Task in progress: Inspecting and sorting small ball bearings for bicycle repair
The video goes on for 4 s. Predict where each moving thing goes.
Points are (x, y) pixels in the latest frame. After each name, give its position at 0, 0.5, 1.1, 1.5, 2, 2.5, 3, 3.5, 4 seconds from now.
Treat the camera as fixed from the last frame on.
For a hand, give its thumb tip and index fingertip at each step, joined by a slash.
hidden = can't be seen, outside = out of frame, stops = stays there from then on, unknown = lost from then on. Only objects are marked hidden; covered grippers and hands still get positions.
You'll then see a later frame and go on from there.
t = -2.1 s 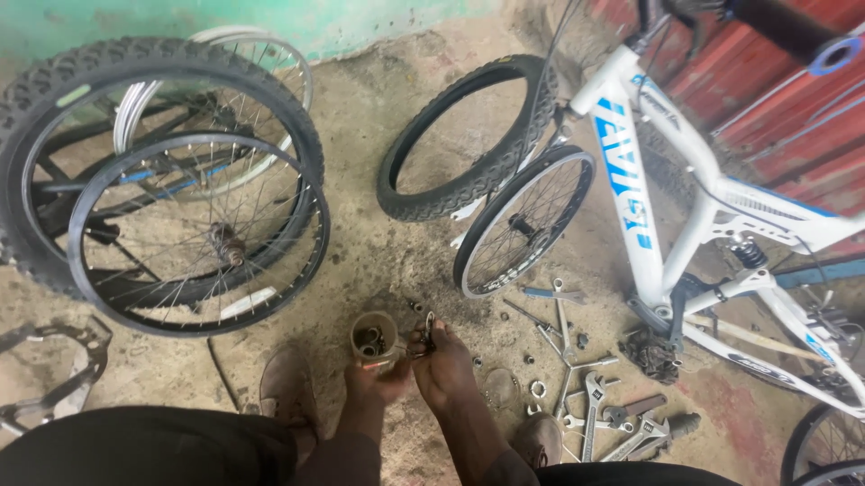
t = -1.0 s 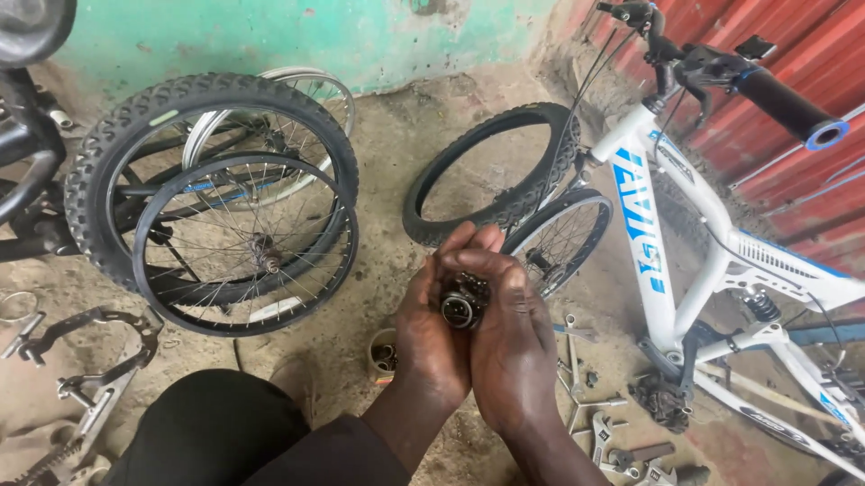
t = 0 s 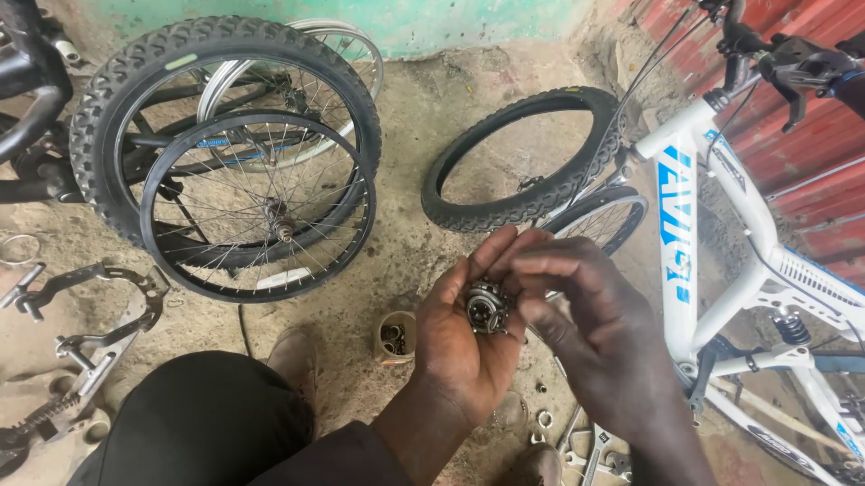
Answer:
bunch of metal bearing rings: (482, 311) (492, 314) (544, 279) (523, 296) (536, 281) (521, 283) (536, 281) (547, 282) (535, 284)
right hand: (522, 314)/(517, 276) (504, 343)/(504, 319) (557, 289)/(544, 259) (537, 300)/(517, 271) (546, 292)/(529, 259) (535, 291)/(527, 277) (550, 286)/(533, 260) (558, 286)/(538, 256) (542, 290)/(529, 260)

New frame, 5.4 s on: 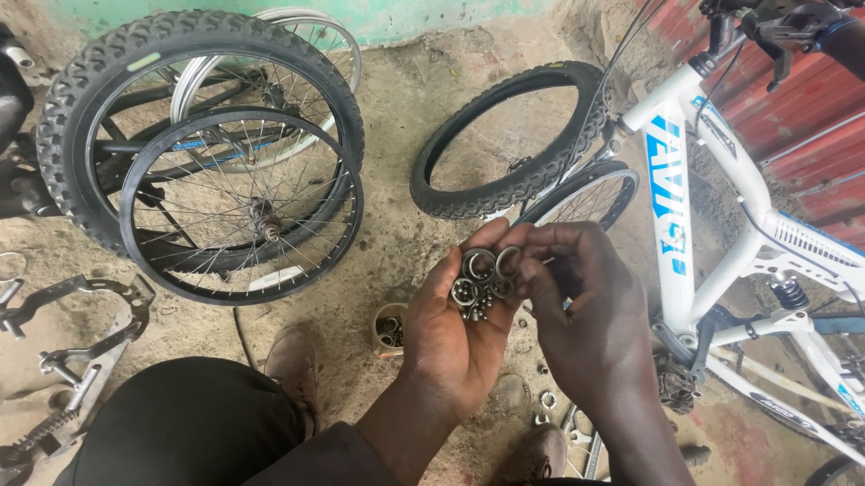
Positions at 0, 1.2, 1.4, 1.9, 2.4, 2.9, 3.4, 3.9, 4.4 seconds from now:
caged ball bearing ring: hidden (525, 260) (531, 265) (537, 273) (536, 274) (536, 275) (554, 276) (559, 282) (580, 302)
left hand: (449, 249)/(496, 225) (426, 241)/(496, 222) (424, 241)/(495, 219) (425, 243)/(495, 222) (425, 242)/(497, 220) (422, 241)/(498, 216) (415, 243)/(491, 218) (396, 242)/(502, 205) (411, 240)/(501, 205)
right hand: (524, 274)/(534, 248) (551, 264)/(535, 268) (559, 265)/(537, 266) (564, 268)/(545, 272) (564, 272)/(549, 275) (561, 271)/(542, 278) (581, 266)/(571, 277) (584, 248)/(553, 258) (512, 311)/(520, 307)

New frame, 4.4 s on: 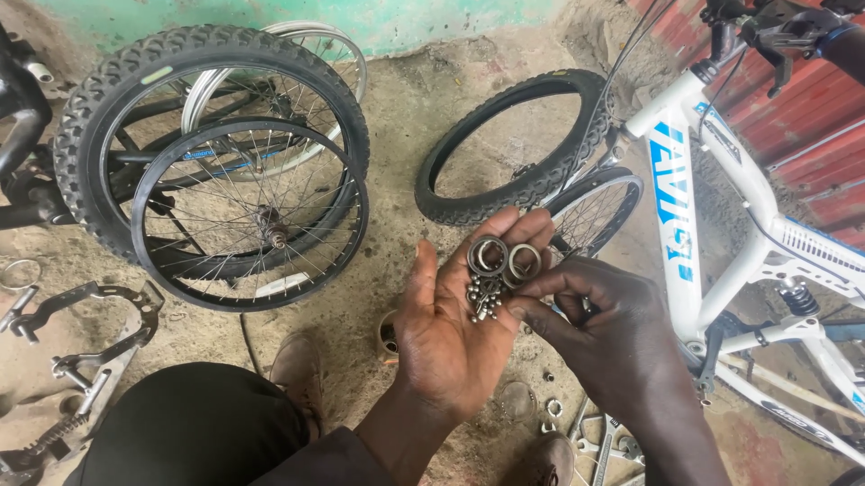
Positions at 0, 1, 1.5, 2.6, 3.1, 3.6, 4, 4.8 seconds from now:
bunch of loose steel ball bearings: (485, 297) (488, 286) (486, 307) (487, 305) (491, 308) (491, 332) (488, 333) (492, 310)
caged ball bearing ring: (585, 305) hidden hidden hidden hidden (548, 324) (548, 319) (611, 302)
left hand: (417, 246)/(505, 211) (399, 253)/(513, 215) (385, 255)/(515, 216) (387, 252)/(512, 213) (390, 256)/(513, 217) (403, 266)/(531, 229) (404, 265)/(529, 230) (385, 255)/(509, 219)
right hand: (518, 315)/(525, 311) (486, 354)/(487, 319) (496, 340)/(488, 297) (553, 290)/(538, 280) (530, 305)/(511, 294) (503, 331)/(507, 312) (501, 331)/(508, 320) (611, 271)/(603, 275)

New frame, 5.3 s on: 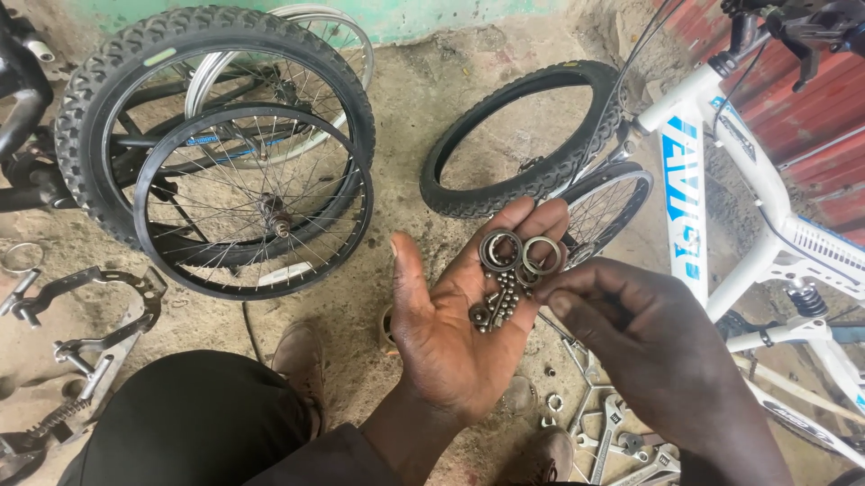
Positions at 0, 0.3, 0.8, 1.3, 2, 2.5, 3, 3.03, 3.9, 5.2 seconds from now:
bunch of loose steel ball bearings: (499, 302) (499, 305) (513, 320) (519, 315) (506, 320) stops
bunch of metal bearing rings: (519, 252) (523, 254) (529, 275) (561, 270) (551, 257) (546, 257) (548, 265) (550, 265) (550, 271) (545, 261)
caged ball bearing ring: hidden hidden hidden hidden hidden hidden (569, 339) (568, 341) (666, 314) hidden
left hand: (386, 246)/(522, 205) (386, 246)/(528, 206) (416, 252)/(548, 226) (427, 252)/(560, 229) (414, 252)/(551, 226) (412, 249)/(548, 229) (420, 255)/(549, 236) (422, 256)/(550, 237) (407, 249)/(546, 222) (405, 259)/(548, 233)
right hand: (559, 311)/(543, 311) (546, 320)/(546, 302) (532, 300)/(545, 265) (572, 258)/(576, 252) (535, 337)/(529, 297) (536, 345)/(527, 305) (537, 348)/(530, 313) (538, 347)/(532, 315) (650, 257)/(632, 259) (543, 333)/(539, 303)

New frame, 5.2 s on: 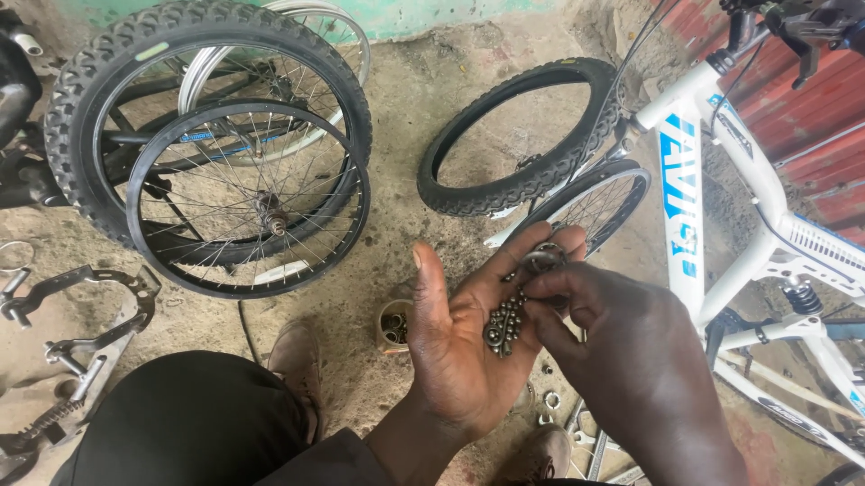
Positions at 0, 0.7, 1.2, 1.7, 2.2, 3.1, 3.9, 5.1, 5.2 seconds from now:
bunch of loose steel ball bearings: (503, 325) (500, 326) (499, 319) (497, 319) (500, 320) (498, 319) (495, 317) (497, 301) (495, 304)
caged ball bearing ring: hidden (565, 333) (589, 330) (619, 326) (659, 320) hidden hidden hidden hidden
left hand: (404, 258)/(549, 232) (403, 255)/(549, 228) (399, 252)/(546, 219) (396, 249)/(547, 215) (397, 250)/(550, 214) (387, 252)/(546, 212) (382, 251)/(542, 211) (392, 256)/(533, 221) (394, 256)/(533, 221)
right hand: (542, 333)/(539, 303) (533, 340)/(537, 321) (641, 292)/(624, 295) (663, 276)/(634, 278) (672, 255)/(645, 265) (556, 321)/(538, 314) (520, 385)/(525, 359) (504, 379)/(494, 342) (505, 374)/(496, 340)

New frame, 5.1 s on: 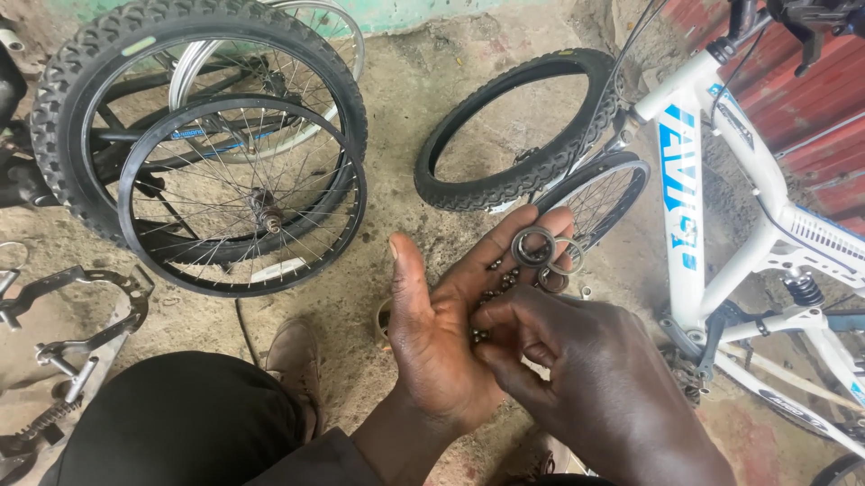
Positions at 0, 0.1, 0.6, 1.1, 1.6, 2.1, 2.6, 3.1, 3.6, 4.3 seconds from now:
right hand: (500, 375)/(489, 338) (501, 371)/(491, 336) (511, 357)/(505, 334) (535, 345)/(531, 313) (541, 342)/(537, 316) (629, 258)/(608, 287) (620, 257)/(591, 256) (504, 362)/(491, 329) (522, 338)/(510, 317) (592, 279)/(562, 321)

